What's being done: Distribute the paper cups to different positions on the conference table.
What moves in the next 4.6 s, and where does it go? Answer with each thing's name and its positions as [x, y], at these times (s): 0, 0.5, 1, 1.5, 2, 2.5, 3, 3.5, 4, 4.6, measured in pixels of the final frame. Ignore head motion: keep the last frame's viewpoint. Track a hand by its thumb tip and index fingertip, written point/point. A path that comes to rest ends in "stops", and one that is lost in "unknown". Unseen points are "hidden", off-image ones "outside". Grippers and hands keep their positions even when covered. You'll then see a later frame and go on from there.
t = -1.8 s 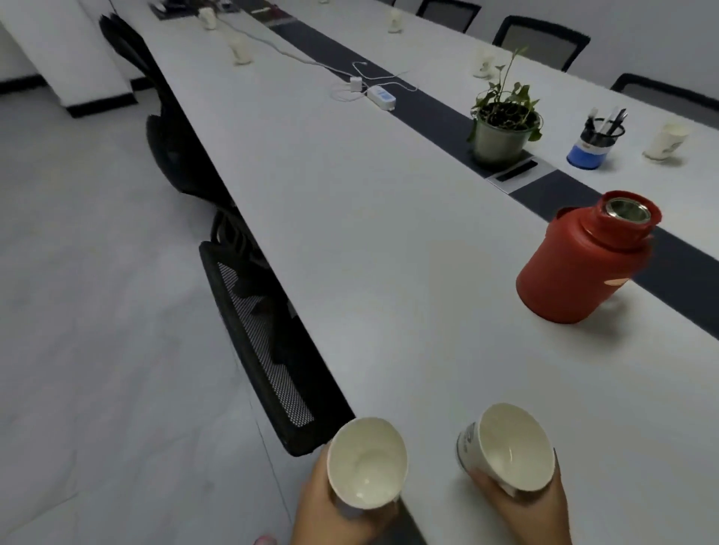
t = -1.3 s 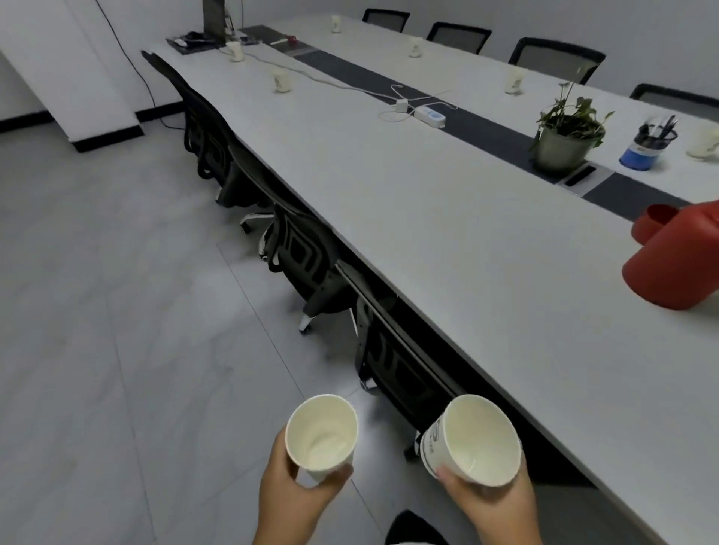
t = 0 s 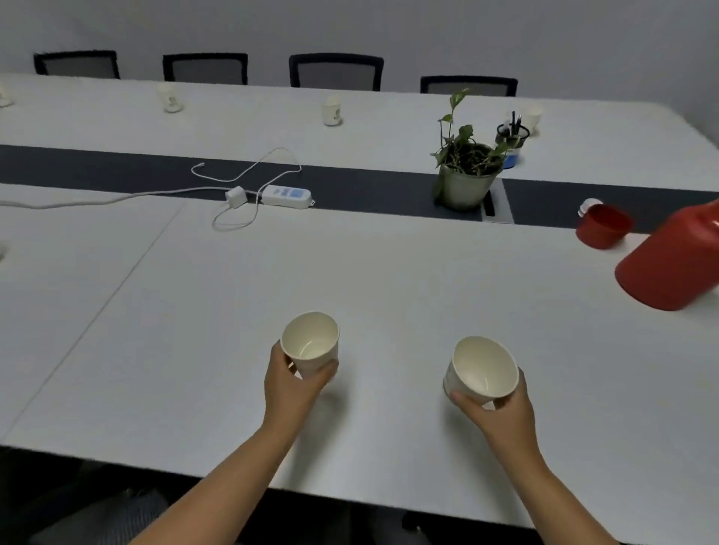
white paper cup: [310, 343] [245, 288] stops
white paper cup: [481, 372] [433, 344] [438, 335] [547, 325] [570, 306] stops
left hand: [339, 363]/[300, 334] [265, 299]/[238, 284] [309, 363]/[299, 341] [366, 356]/[359, 333] [370, 355]/[358, 333] [371, 356]/[355, 335] [511, 491]/[522, 467] outside outside outside
right hand: [447, 396]/[485, 355] [407, 363]/[446, 334] [413, 349]/[453, 329] [518, 328]/[565, 326] [542, 313]/[582, 313] [528, 371]/[554, 361] [659, 532]/[691, 507] unknown

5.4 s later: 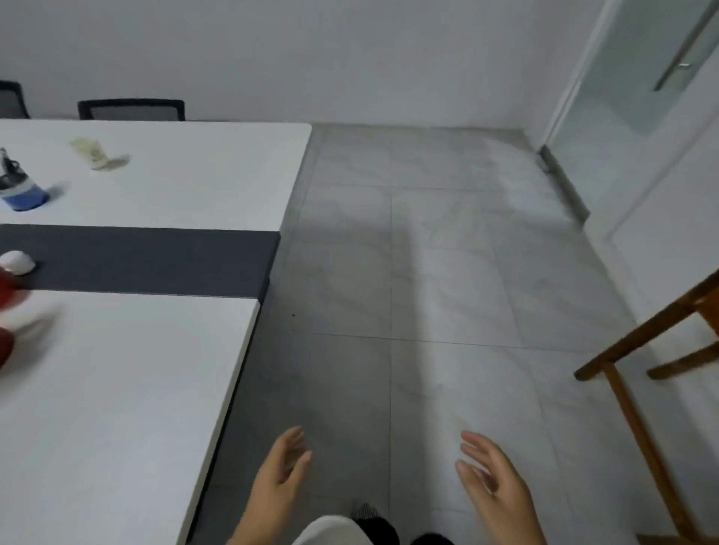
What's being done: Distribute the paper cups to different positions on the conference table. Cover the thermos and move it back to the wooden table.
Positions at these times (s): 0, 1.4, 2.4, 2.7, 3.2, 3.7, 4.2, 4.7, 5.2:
red thermos: [5, 346] [5, 346] outside outside outside outside outside outside outside
red cup-shaped thermos lid: [8, 290] [8, 290] [8, 290] [8, 290] [8, 290] [8, 290] outside outside outside
white thermos stopper: [16, 263] [16, 263] outside outside outside outside outside hidden hidden
left hand: [305, 466]/[304, 437] outside outside outside outside outside outside outside outside
right hand: [456, 470]/[457, 440] [58, 231]/[44, 224] outside outside outside outside outside outside outside

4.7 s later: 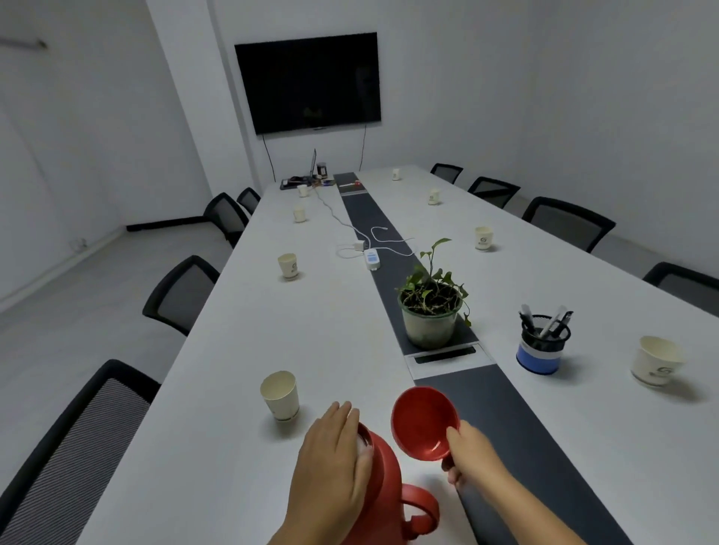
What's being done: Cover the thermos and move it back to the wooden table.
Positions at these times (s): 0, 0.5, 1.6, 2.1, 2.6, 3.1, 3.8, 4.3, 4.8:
red thermos: [380, 494] outside [356, 526] [337, 542] [325, 544] [329, 537] [326, 544] [335, 540] [340, 528]
red cup-shaped thermos lid: [425, 424] [327, 420] [347, 452] [338, 454] [343, 461] [341, 455] [349, 456] [347, 455] [351, 445]
left hand: [365, 448]/[359, 416] [295, 421]/[335, 399] [350, 511]/[345, 432] outside/[307, 460] outside/[312, 458] [339, 544]/[319, 453] [341, 543]/[313, 459] [343, 542]/[317, 448] [337, 540]/[317, 456]
right hand: [452, 433]/[441, 436] [355, 381]/[337, 395] [394, 491]/[379, 455] [348, 499]/[307, 423] [355, 498]/[298, 427] [338, 490]/[315, 423] [350, 485]/[313, 411] [331, 484]/[315, 407] [343, 433]/[349, 391]

